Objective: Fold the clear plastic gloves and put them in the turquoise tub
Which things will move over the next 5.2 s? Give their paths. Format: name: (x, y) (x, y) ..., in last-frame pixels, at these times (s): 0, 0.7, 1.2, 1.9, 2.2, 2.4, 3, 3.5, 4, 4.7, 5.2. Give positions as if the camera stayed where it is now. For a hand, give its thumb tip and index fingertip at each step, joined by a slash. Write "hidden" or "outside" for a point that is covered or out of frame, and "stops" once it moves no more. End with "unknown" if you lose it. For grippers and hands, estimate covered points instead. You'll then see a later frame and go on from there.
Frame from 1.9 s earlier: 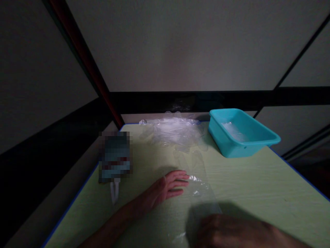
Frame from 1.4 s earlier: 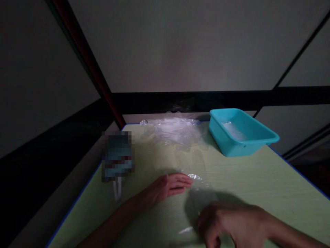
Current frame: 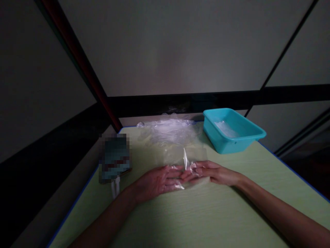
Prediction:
clear plastic glove: (185, 167) (183, 168) (183, 170) (182, 172) (181, 172) (181, 173) (184, 171) (184, 170) (184, 170) (185, 168) (187, 196)
left hand: (172, 166)/(183, 169) (167, 165)/(174, 156) (169, 168)/(170, 159) (180, 194)/(182, 169) (179, 197)/(181, 170) (179, 200)/(181, 171) (169, 181)/(174, 172) (162, 179)/(172, 175) (170, 186)/(175, 180) (168, 179)/(175, 181) (168, 168)/(165, 175)
right hand: (197, 172)/(185, 175) (198, 160)/(193, 150) (196, 164)/(196, 146) (192, 209)/(183, 171) (194, 209)/(184, 171) (196, 209)/(184, 171) (206, 183)/(205, 182) (205, 181)/(210, 187) (204, 179)/(208, 185) (205, 170)/(203, 172) (200, 163)/(206, 169)

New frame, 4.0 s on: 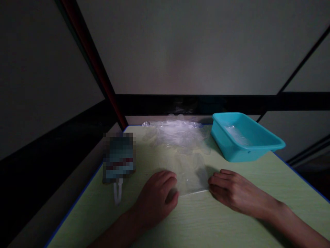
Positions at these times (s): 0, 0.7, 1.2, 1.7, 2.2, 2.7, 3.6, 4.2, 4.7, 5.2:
clear plastic glove: (189, 176) (190, 174) (192, 206) (190, 193) (188, 195) (189, 194) (188, 197) (188, 197) (189, 196) (191, 195)
left hand: (174, 192)/(180, 186) (173, 185)/(179, 187) (174, 173)/(169, 180) (177, 200)/(173, 171) (162, 166)/(156, 156) (165, 171)/(165, 162) (166, 175)/(171, 165) (167, 176)/(173, 168) (186, 210)/(191, 179) (188, 222)/(191, 181)
right hand: (211, 188)/(214, 194) (213, 179)/(210, 181) (208, 171)/(214, 177) (207, 170)/(212, 172) (222, 211)/(232, 209) (203, 196)/(197, 167) (211, 221)/(195, 172) (212, 220)/(194, 174) (214, 223)/(195, 172) unknown

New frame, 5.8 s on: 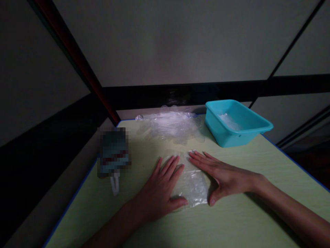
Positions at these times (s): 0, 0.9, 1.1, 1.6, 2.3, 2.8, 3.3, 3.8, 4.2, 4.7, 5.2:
clear plastic glove: (186, 181) (185, 181) (186, 180) (186, 181) (184, 176) (181, 176) stops
right hand: (209, 205)/(189, 159) (187, 194)/(184, 158) stops

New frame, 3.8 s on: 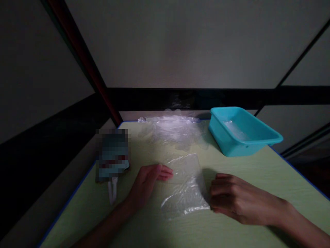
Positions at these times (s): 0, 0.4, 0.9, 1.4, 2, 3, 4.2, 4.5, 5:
clear plastic glove: (184, 186) (184, 186) (184, 182) (183, 184) (183, 183) (180, 178) (179, 164) (179, 165) (180, 176)
left hand: (164, 163)/(172, 173) (166, 164)/(172, 174) (166, 164)/(173, 174) (167, 163)/(172, 175) (166, 164)/(172, 175) (155, 160)/(159, 171) (157, 160)/(158, 167) (156, 160)/(156, 166) (167, 178)/(173, 167)
right hand: (212, 210)/(222, 214) (210, 207)/(221, 214) (215, 206)/(215, 211) (208, 199)/(205, 197) (207, 189)/(200, 187) (209, 186)/(199, 182) (202, 162)/(198, 151) (205, 162)/(199, 151) (210, 182)/(205, 182)

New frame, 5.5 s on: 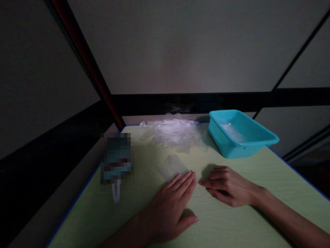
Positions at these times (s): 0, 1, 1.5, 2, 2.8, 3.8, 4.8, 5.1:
left hand: (194, 221)/(200, 182) (195, 226)/(202, 187) (196, 227)/(202, 186) (186, 210)/(192, 178) (178, 192)/(183, 170) (177, 186)/(181, 166) (189, 233)/(198, 193) (184, 227)/(191, 183)

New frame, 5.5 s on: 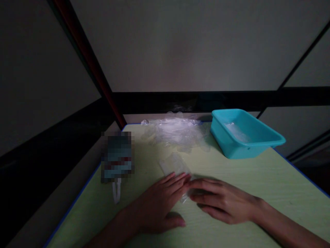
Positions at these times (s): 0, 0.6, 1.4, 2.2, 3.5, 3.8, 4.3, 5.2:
clear plastic glove: (178, 175) (178, 175) (178, 176) (179, 177) (180, 181) (180, 181) (181, 183) (180, 171)
left hand: (189, 231)/(194, 186) (190, 232)/(193, 189) (188, 231)/(196, 194) (186, 219)/(191, 182) (177, 197)/(181, 171) (177, 196)/(181, 172) (172, 175)/(175, 179) (172, 178)/(166, 157)
right hand: (205, 211)/(191, 201) (202, 216)/(187, 201) (200, 224)/(184, 212) (205, 186)/(198, 184) (199, 200)/(200, 204) (199, 201)/(196, 201) (201, 195)/(192, 193) (186, 160)/(188, 162)

